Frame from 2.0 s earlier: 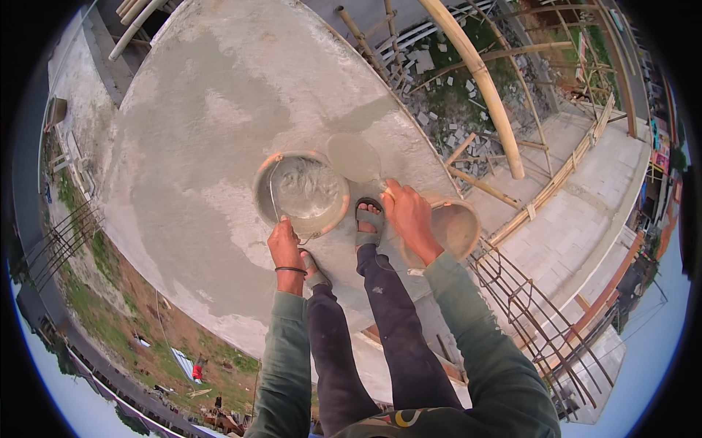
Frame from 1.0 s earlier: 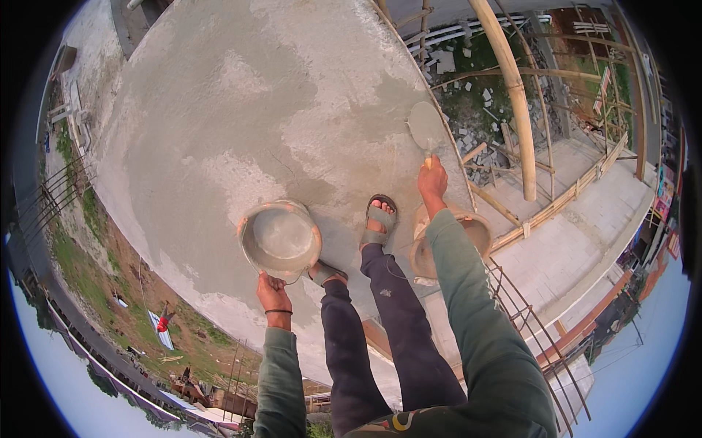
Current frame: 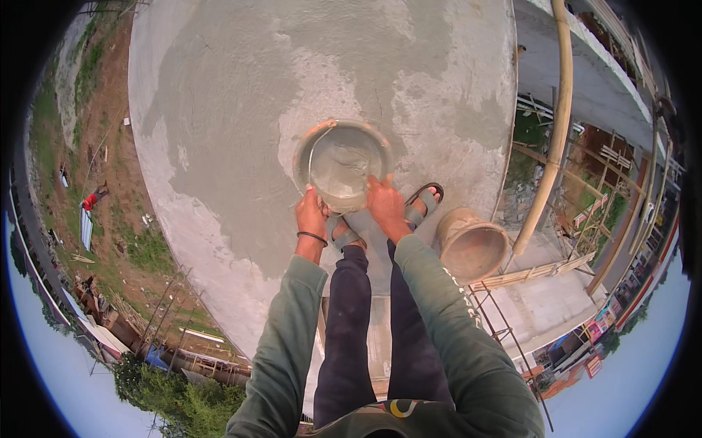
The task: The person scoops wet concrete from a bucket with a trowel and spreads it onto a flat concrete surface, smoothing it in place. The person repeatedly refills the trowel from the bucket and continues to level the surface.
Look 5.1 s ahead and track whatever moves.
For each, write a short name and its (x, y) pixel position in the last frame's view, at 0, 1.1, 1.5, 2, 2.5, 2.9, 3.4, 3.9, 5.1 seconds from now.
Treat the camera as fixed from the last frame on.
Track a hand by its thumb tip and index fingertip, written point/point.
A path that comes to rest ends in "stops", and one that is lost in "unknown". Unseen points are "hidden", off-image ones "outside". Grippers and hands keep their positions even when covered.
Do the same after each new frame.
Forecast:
cement-coated bucket with wire handle: (342, 164) (296, 181) (293, 167) (285, 163) (290, 180) (308, 184) (328, 179) (348, 175) (421, 180)
oval trowel with wooden handle: (358, 164) (425, 100) (333, 154) (331, 139) (347, 72) (348, 99) (336, 157) (350, 191) (418, 198)
left hand: (308, 183)/(316, 202) (299, 187)/(306, 200) (301, 179)/(310, 193) (292, 170)/(301, 181) (305, 188)/(311, 195) (311, 222)/(316, 223) (341, 209)/(338, 203) (333, 215)/(327, 200) (448, 211)/(447, 208)
right hand: (373, 192)/(373, 179) (424, 162)/(432, 137) (351, 186)/(352, 173) (359, 172)/(358, 155) (368, 117)/(370, 94) (375, 131)/(374, 117) (373, 189)/(369, 170) (371, 221)/(377, 213) (470, 225)/(467, 221)

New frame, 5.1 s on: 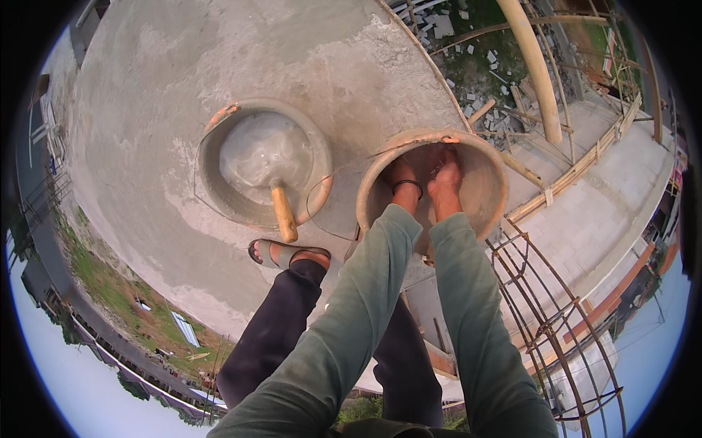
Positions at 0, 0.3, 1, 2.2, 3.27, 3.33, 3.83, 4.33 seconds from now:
cement-coated bucket with wire handle: (264, 162) (264, 162) (264, 162) (311, 150) (302, 151) (299, 153) (260, 163) (258, 169)
oval trowel with wooden handle: (275, 186) (275, 186) (288, 167) (303, 140) (263, 135) (273, 133) (283, 162) (296, 190)
left hand: (396, 151)/(399, 148) (391, 186)/(402, 173) (230, 193)/(226, 179) (291, 197)/(291, 190) (282, 197)/(258, 197) (275, 196)/(248, 196) (248, 193)/(263, 205) (242, 201)/(255, 211)
right hand: (448, 148)/(442, 145) (451, 175)/(431, 174) (294, 188)/(306, 180) (332, 182)/(339, 164) (302, 162)/(291, 137) (308, 165)/(302, 142) (309, 215)/(317, 199) (318, 239)/(332, 222)

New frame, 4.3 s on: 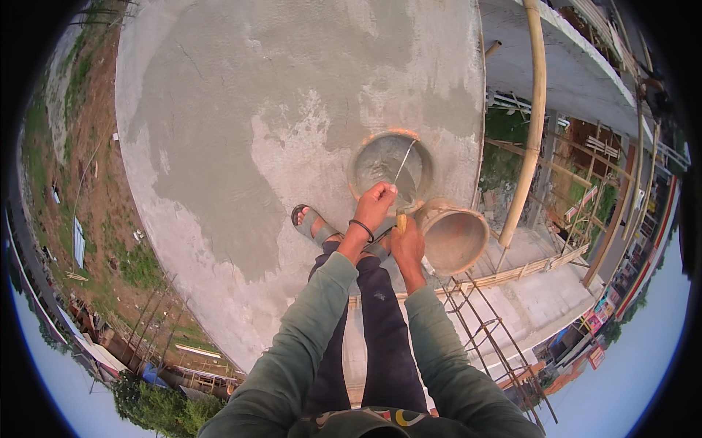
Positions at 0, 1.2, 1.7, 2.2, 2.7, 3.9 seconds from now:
cement-coated bucket with wire handle: (392, 172) (223, 111) (207, 110) (198, 112) (196, 146) (144, 194)
oval trowel with wooden handle: (401, 197) (254, 104) (231, 110) (223, 120) (218, 145) (239, 174)
left hand: (395, 187)/(394, 196) (223, 104)/(226, 124) (201, 111)/(203, 129) (192, 121)/(192, 139) (196, 154)/(196, 166) (125, 213)/(129, 222)
right hand: (395, 230)/(405, 225) (272, 147)/(275, 151) (236, 142)/(244, 146) (221, 156)/(228, 157) (215, 194)/(215, 192) (255, 200)/(262, 192)

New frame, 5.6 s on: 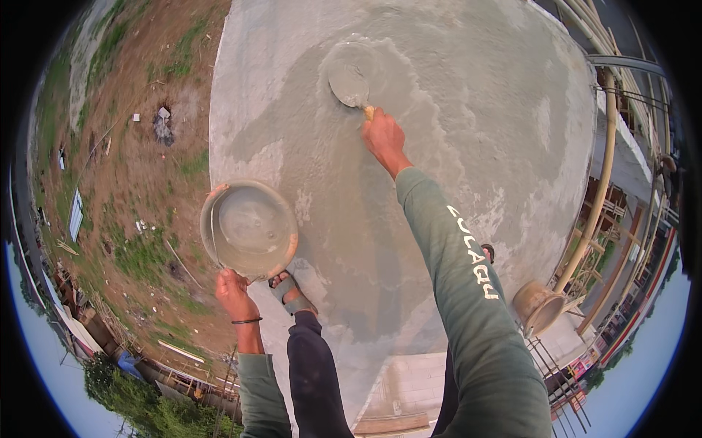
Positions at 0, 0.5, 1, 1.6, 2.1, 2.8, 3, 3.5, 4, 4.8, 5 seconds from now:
oval trowel with wooden handle: (354, 92) (328, 57) (352, 107) (364, 50) (437, 104) (477, 95) (465, 96) (467, 81) (528, 56) (426, 102) (441, 71)
left hand: (221, 269)/(234, 283) (262, 317)/(247, 306) (301, 398)/(278, 388) (309, 386)/(292, 375) (302, 378)/(283, 368) (378, 267)/(362, 249) (388, 266)/(373, 251) (386, 265)/(375, 251) (388, 271)/(379, 257) (400, 272)/(392, 258) (403, 273)/(395, 259)
right hand: (369, 123)/(378, 118) (335, 90)/(345, 82) (358, 143)/(369, 136) (365, 82)/(375, 75) (423, 134)/(431, 135) (496, 112)/(496, 105) (492, 110)/(493, 104) (492, 98)/(494, 97) (526, 74)/(531, 72) (462, 108)/(460, 99) (468, 98)/(467, 86)

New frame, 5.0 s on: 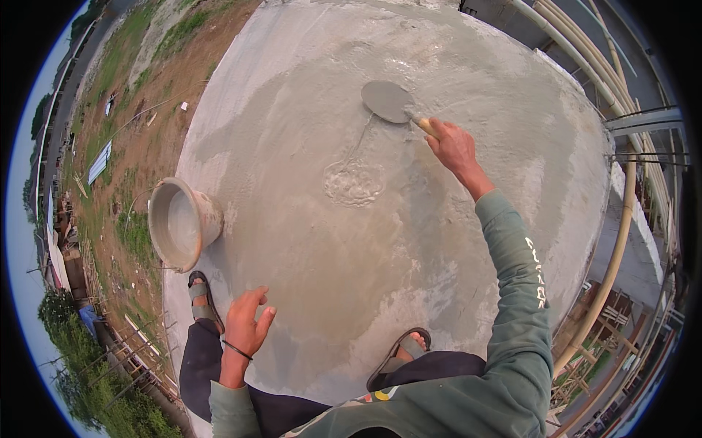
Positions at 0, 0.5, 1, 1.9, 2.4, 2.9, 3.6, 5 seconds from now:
oval trowel with wooden handle: (396, 107) (336, 105) (284, 178) (339, 133) (398, 125) (432, 136) (437, 223) (401, 254)
left hand: (272, 310)/(266, 291) (269, 317)/(260, 299) (216, 307)/(205, 296) (215, 303)/(207, 293) (225, 294)/(218, 285) (236, 290)/(229, 280) (245, 292)/(239, 282) (247, 373)/(248, 358)
right hand: (426, 143)/(426, 128) (362, 139)/(364, 125) (327, 186)/(322, 174) (379, 152)/(376, 138) (431, 162)/(430, 145) (474, 162)/(471, 144) (485, 242)/(482, 225) (394, 296)/(406, 284)

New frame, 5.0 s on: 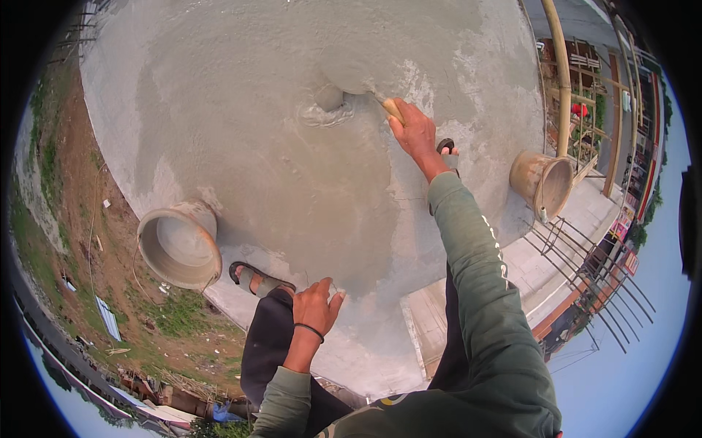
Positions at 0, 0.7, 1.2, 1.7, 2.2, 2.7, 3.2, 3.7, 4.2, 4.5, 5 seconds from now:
oval trowel with wooden handle: (360, 85) (364, 100) (393, 64) (464, 66) (481, 82) (432, 119) (387, 109) (402, 36) (450, 63) (460, 17) (471, 89)
left hand: (341, 293)/(329, 279) (299, 371)/(275, 365) (323, 365)/(294, 359) (309, 359)/(280, 352) (306, 359)/(279, 351) (337, 366)/(309, 356) (337, 363)/(308, 352) (336, 362)/(307, 352) (336, 360)/(306, 351) (352, 350)/(323, 347) unknown
right hand: (385, 121)/(386, 104) (383, 132)/(388, 125) (393, 96)/(400, 96) (454, 101)/(463, 97) (487, 117)/(491, 106) (444, 160)/(448, 146) (397, 141)/(404, 133) (391, 66)/(402, 67) (440, 100)/(448, 98) (485, 50)/(485, 40) (494, 125)/(496, 111)

